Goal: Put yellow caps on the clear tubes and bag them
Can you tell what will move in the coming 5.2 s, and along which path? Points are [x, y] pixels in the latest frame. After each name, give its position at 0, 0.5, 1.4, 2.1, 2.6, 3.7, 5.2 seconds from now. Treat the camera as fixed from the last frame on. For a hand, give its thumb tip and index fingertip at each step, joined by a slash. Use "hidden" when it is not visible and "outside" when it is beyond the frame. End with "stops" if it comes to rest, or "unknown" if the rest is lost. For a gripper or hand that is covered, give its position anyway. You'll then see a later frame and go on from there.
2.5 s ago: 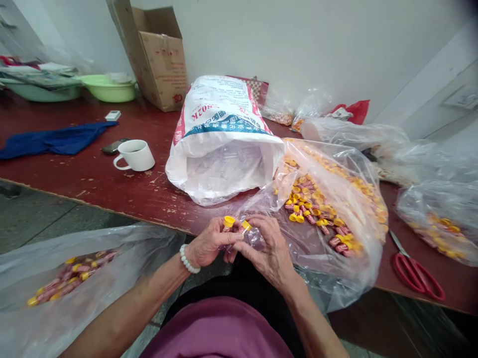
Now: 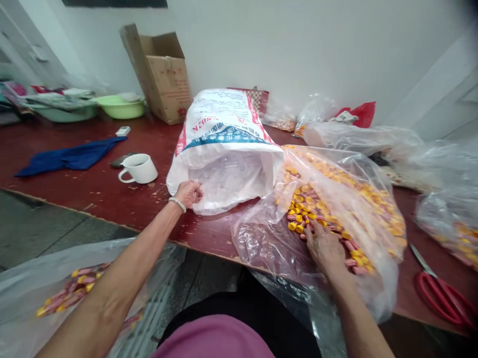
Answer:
yellow cap with pink stem: hidden [306, 241] [248, 244] [254, 243] [254, 250] [260, 250] [50, 299]
clear tube: hidden hidden [233, 250] [246, 256] [249, 264] [253, 255] hidden
yellow cap with pink stem: hidden hidden hidden hidden [289, 222] [267, 254] hidden
left hand: [207, 185]/[207, 183] [228, 181]/[228, 178] [252, 250]/[255, 242] [262, 250]/[264, 242] [262, 258]/[264, 253] [278, 268]/[278, 261] [77, 281]/[76, 276]
right hand: [314, 225]/[315, 220] [316, 242]/[313, 237] [265, 245]/[264, 232] [256, 269]/[269, 227] [299, 223]/[300, 215] [286, 256]/[280, 235] unknown

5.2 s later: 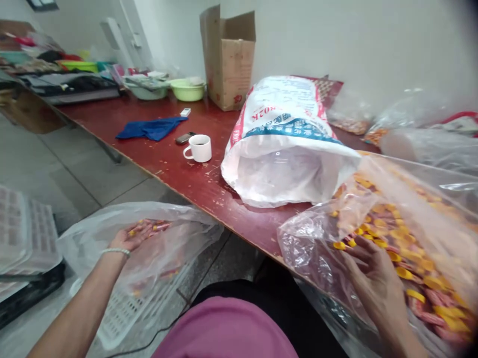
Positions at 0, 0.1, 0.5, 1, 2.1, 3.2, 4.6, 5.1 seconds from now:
yellow cap with pink stem: hidden hidden hidden hidden [297, 245] [271, 171] [287, 242] [278, 243]
yellow cap with pink stem: hidden hidden hidden hidden hidden hidden [307, 247] [292, 249]
left hand: [150, 225]/[151, 221] [153, 226]/[155, 221] [260, 194]/[264, 187] [269, 186]/[277, 180] [303, 263]/[299, 259] [275, 173]/[281, 173] [314, 264]/[307, 258] [307, 257]/[303, 259]

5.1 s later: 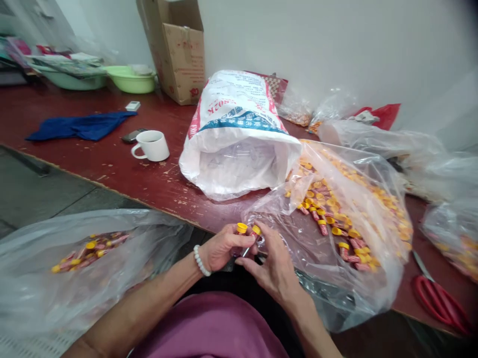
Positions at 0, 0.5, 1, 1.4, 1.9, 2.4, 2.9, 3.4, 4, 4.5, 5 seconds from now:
yellow cap with pink stem: [241, 231] [128, 234] hidden hidden hidden hidden hidden hidden hidden hidden hidden
yellow cap with pink stem: [254, 234] [139, 231] hidden hidden hidden hidden hidden hidden hidden hidden hidden
yellow cap with pink stem: hidden hidden hidden hidden [312, 220] [268, 222] [257, 229] [236, 162] [237, 172] [250, 227] [243, 219]
clear tube: hidden hidden hidden hidden [222, 175] [252, 236] [252, 244] hidden hidden hidden [243, 236]
yellow cap with pink stem: hidden hidden hidden hidden hidden hidden hidden hidden [322, 230] [284, 231] [283, 245]
left hand: [266, 237]/[264, 240] [158, 230]/[153, 226] [119, 244]/[115, 246] [225, 170]/[233, 166] [242, 180]/[236, 174] [259, 227]/[260, 232] [268, 233]/[270, 237] [247, 169]/[251, 167] [255, 180]/[254, 176] [272, 242]/[276, 231] [272, 220]/[272, 206]

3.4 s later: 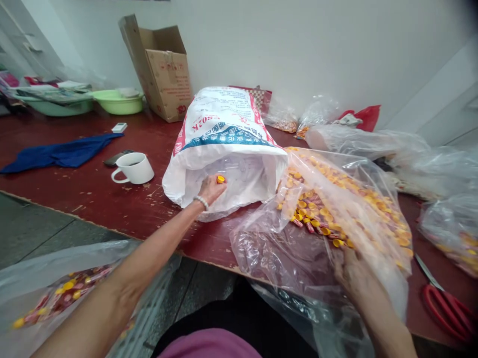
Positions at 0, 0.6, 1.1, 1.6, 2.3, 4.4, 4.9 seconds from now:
yellow cap with pink stem: [220, 180] [220, 192] [234, 255] [225, 248] [236, 271] hidden hidden
clear tube: hidden hidden hidden [226, 268] [231, 295] hidden hidden
yellow cap with pink stem: hidden [316, 246] [270, 258] [269, 277] [259, 271] hidden hidden
clear tube: hidden hidden [249, 256] [244, 261] [247, 293] hidden hidden
left hand: [232, 186]/[236, 184] [239, 199]/[239, 193] [259, 271]/[264, 255] [255, 247]/[257, 228] [268, 281]/[274, 281] [131, 262]/[134, 264] [220, 174]/[219, 170]
right hand: [341, 252]/[338, 247] [338, 252]/[329, 240] [283, 260]/[278, 252] [279, 280]/[278, 273] [262, 286]/[268, 262] [290, 239]/[292, 233] [303, 240]/[304, 234]

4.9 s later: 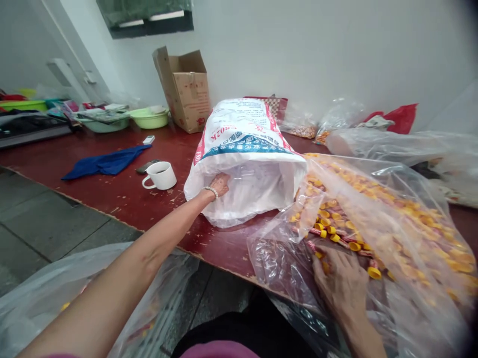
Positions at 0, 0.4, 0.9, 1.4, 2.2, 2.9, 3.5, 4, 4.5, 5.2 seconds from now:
yellow cap with pink stem: [315, 251] [306, 254] [306, 257] [311, 255] [261, 262] [248, 187] [236, 207] [250, 259] [255, 264] [254, 183]
yellow cap with pink stem: hidden hidden hidden hidden hidden [326, 274] [319, 260] [289, 252] [282, 267] [257, 180]
clear tube: hidden hidden hidden hidden hidden hidden [251, 220] [268, 262] [277, 286] hidden
right hand: [326, 252]/[326, 246] [317, 265]/[317, 255] [315, 266]/[318, 256] [323, 266]/[325, 251] [317, 269]/[317, 247] [338, 277]/[335, 269] [328, 260]/[329, 255] [300, 257]/[301, 254] [272, 294]/[290, 267] [334, 267]/[322, 256]

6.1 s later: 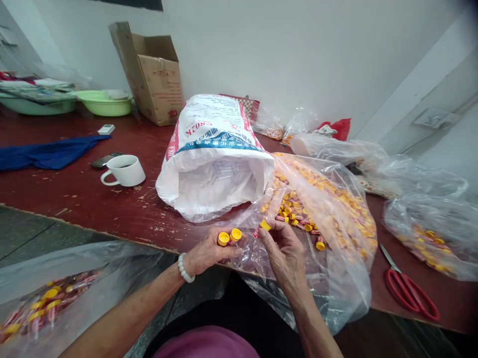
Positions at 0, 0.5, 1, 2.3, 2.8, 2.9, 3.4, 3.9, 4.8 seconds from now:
yellow cap with pink stem: [223, 239] [226, 244] [221, 256] hidden hidden hidden hidden hidden hidden
yellow cap with pink stem: [235, 236] [238, 240] [231, 251] hidden hidden hidden hidden hidden hidden
clear tube: hidden [235, 256] [230, 267] hidden hidden hidden hidden hidden hidden
yellow cap with pink stem: [262, 228] [251, 245] [245, 252] hidden hidden hidden hidden hidden hidden
clear tube: [243, 250] [246, 261] [243, 266] hidden hidden hidden hidden hidden hidden
yellow cap with pink stem: hidden hidden hidden hidden [320, 245] [320, 245] [301, 240] [300, 237] [280, 230]
left hand: [251, 251]/[254, 241] [257, 255]/[261, 249] [245, 259]/[251, 251] [71, 286]/[69, 289] [212, 198]/[220, 195] [223, 183]/[231, 180] [239, 176]/[236, 173] [240, 176]/[246, 176] [236, 193]/[234, 183]
right hand: [268, 227]/[270, 223] [243, 272]/[258, 237] [234, 272]/[249, 234] [230, 276]/[228, 259] [312, 241]/[315, 236] [321, 240]/[321, 234] [309, 241]/[303, 232] [308, 236]/[299, 234] [285, 230]/[292, 221]

